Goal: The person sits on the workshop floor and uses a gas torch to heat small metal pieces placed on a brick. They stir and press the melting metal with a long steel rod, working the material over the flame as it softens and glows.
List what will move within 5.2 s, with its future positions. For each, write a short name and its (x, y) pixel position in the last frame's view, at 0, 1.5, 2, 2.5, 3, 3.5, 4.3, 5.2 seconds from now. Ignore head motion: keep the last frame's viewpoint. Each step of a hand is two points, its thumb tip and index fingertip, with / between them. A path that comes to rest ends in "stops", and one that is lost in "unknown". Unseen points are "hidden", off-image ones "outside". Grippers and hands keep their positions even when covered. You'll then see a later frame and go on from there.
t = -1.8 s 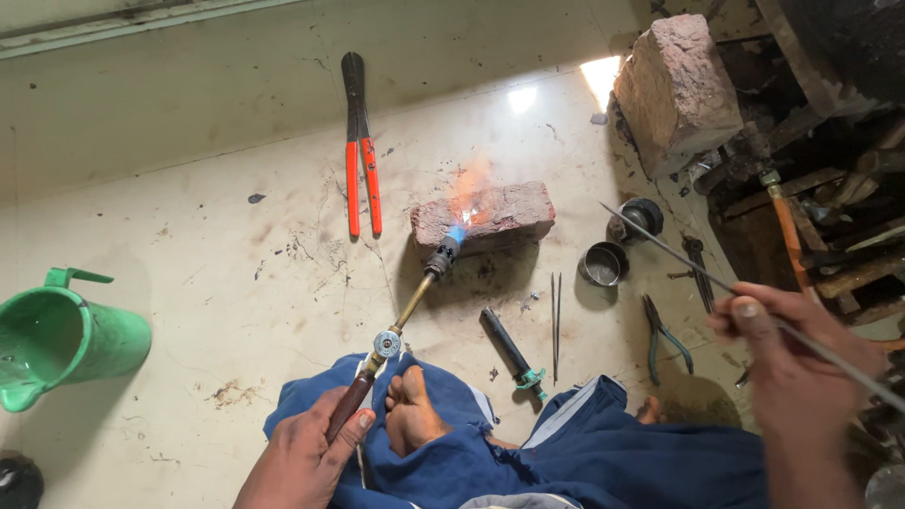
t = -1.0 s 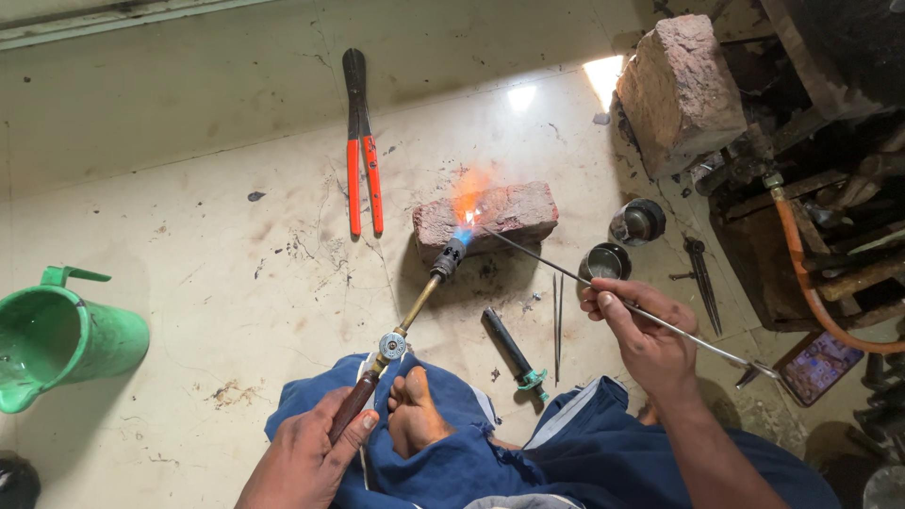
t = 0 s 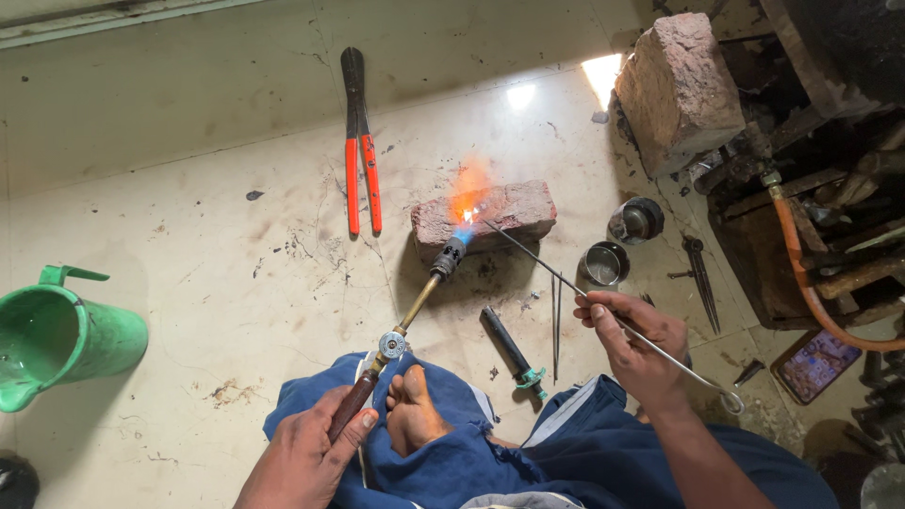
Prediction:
long steel rod with looped end: (611, 314) (614, 281) (611, 280) (608, 281) (607, 282) (609, 282) (610, 288) (608, 294)
right hand: (600, 311)/(592, 296) (598, 275)/(589, 265) (596, 272)/(586, 262) (596, 274)/(586, 264) (596, 276)/(585, 265) (596, 275)/(585, 266) (598, 280)/(587, 268) (596, 290)/(585, 278)

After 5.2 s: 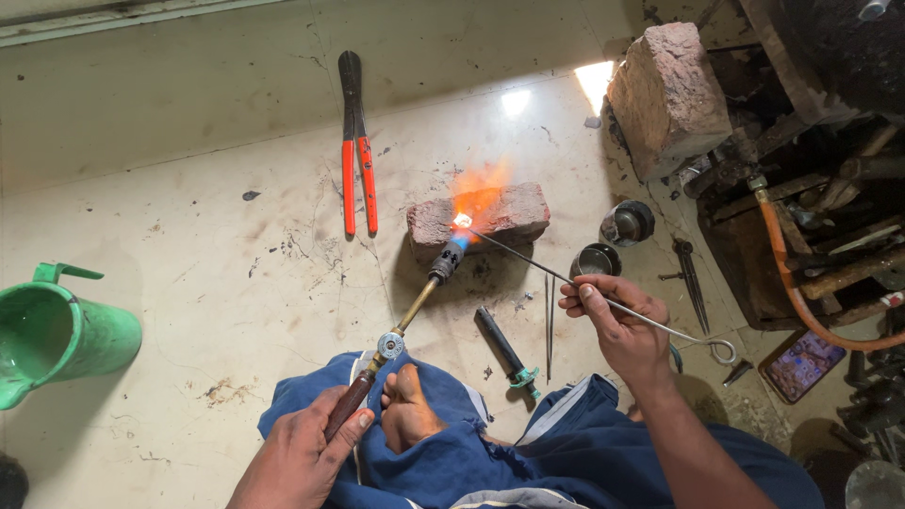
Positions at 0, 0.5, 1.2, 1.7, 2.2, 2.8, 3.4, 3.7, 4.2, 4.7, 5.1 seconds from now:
long steel rod with looped end: (600, 294) (599, 293) (601, 295) (597, 290) (611, 295) (599, 291) (557, 322) (556, 317) (565, 313) (572, 313) (585, 301)
right hand: (588, 290)/(578, 279) (589, 289)/(578, 278) (591, 287)/(580, 276) (587, 283)/(577, 272) (600, 287)/(590, 274) (587, 284)/(578, 273) (538, 315)/(533, 299) (542, 311)/(538, 297) (548, 311)/(545, 293) (557, 306)/(553, 292) (568, 292)/(567, 281)

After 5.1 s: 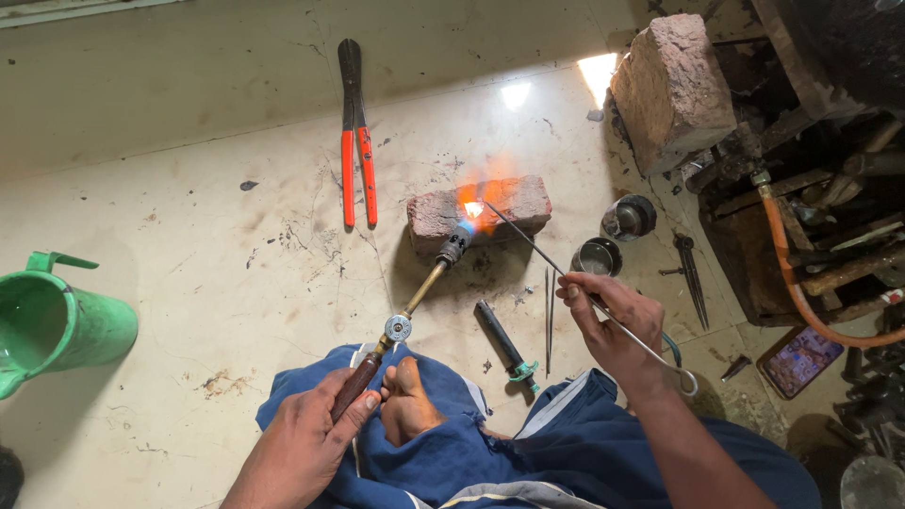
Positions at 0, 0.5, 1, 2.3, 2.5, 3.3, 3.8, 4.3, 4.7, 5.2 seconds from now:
long steel rod with looped end: (587, 296) (587, 296) (589, 293) (611, 282) (610, 283) (602, 280) stops
left hand: (379, 392)/(363, 380) (376, 394)/(361, 379) (377, 396)/(361, 379) (377, 393)/(359, 384) (376, 394)/(357, 386) (373, 393)/(356, 381) (369, 395)/(348, 391) (370, 395)/(353, 384) (368, 398)/(352, 388) (367, 399)/(348, 391)
right hand: (569, 286)/(568, 275) (572, 286)/(567, 276) (575, 285)/(569, 274) (611, 278)/(602, 268) (612, 281)/(602, 270) (607, 279)/(597, 269) (604, 280)/(595, 269) stops

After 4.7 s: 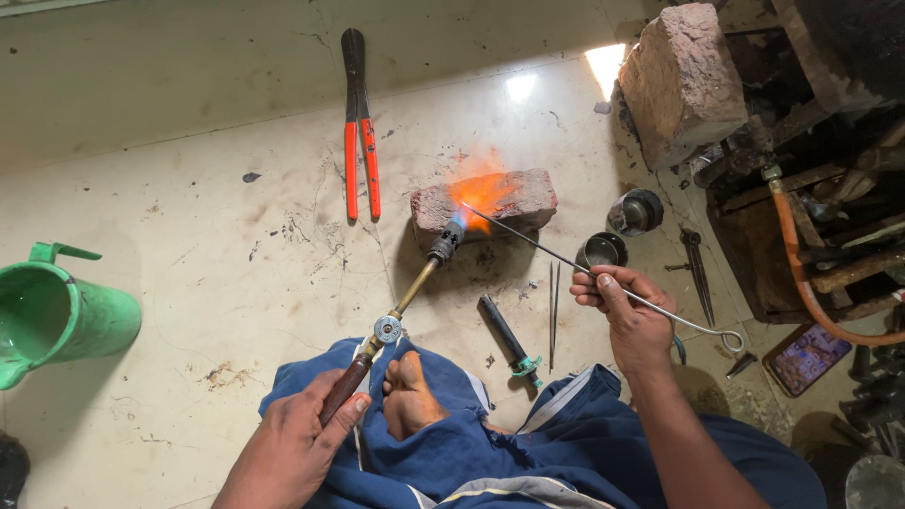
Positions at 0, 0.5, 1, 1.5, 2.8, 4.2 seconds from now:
right hand: (607, 278)/(595, 267) (605, 277)/(594, 266) (601, 277)/(590, 266) (598, 278)/(588, 267) (592, 278)/(583, 265) (582, 281)/(573, 269)

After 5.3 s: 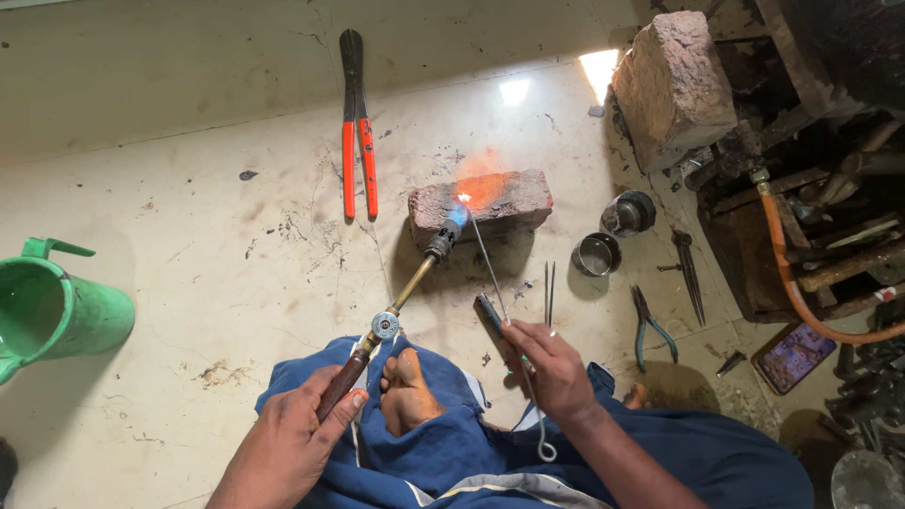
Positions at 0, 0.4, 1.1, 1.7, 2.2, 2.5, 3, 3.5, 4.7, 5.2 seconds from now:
gas torch with wooden handle: (385, 325) (383, 325) (350, 333) (361, 334) (360, 333) (360, 333) (364, 331) (374, 328) (342, 316) (340, 319)
long steel rod with looped end: (509, 329) (478, 343) stops
steel tweezers: (549, 301) (549, 301) (549, 301) (558, 306) (558, 322) (558, 321) (557, 320) (557, 305) (513, 239) (554, 315)
left hand: (367, 390)/(351, 376) (363, 392)/(348, 380) (331, 401)/(317, 385) (343, 401)/(331, 376) (342, 397)/(329, 374) (343, 396)/(330, 377) (346, 397)/(330, 378) (356, 394)/(340, 380) (334, 385)/(313, 369) (331, 391)/(314, 372)
right hand: (505, 357)/(505, 324) (472, 371)/(467, 343) (533, 338)/(533, 310) (550, 313)/(558, 305) (555, 335)/(560, 324) (553, 333)/(556, 322) (553, 333)/(557, 321) (559, 322)/(563, 312) (518, 257)/(522, 243) (559, 328)/(564, 319)

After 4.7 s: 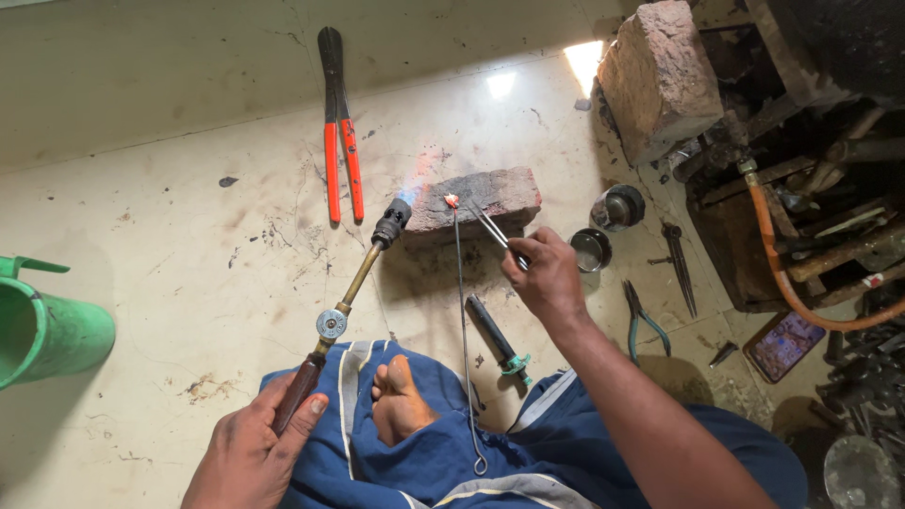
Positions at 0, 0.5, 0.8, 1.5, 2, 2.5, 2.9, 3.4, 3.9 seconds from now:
long steel rod with looped end: (465, 341) (465, 341) (465, 341) (465, 341) (465, 341) (465, 341) (467, 341) (472, 323) (483, 330)
steel tweezers: (502, 239) (546, 313) (543, 315) (506, 247) (495, 234) (537, 325) stops
right hand: (508, 256)/(512, 241) (552, 325)/(557, 315) (543, 322)/(549, 314) (513, 266)/(516, 254) (504, 250)/(507, 236) (535, 329)/(543, 323) (459, 355)/(466, 334) (470, 332)/(469, 320) (479, 333)/(476, 318)

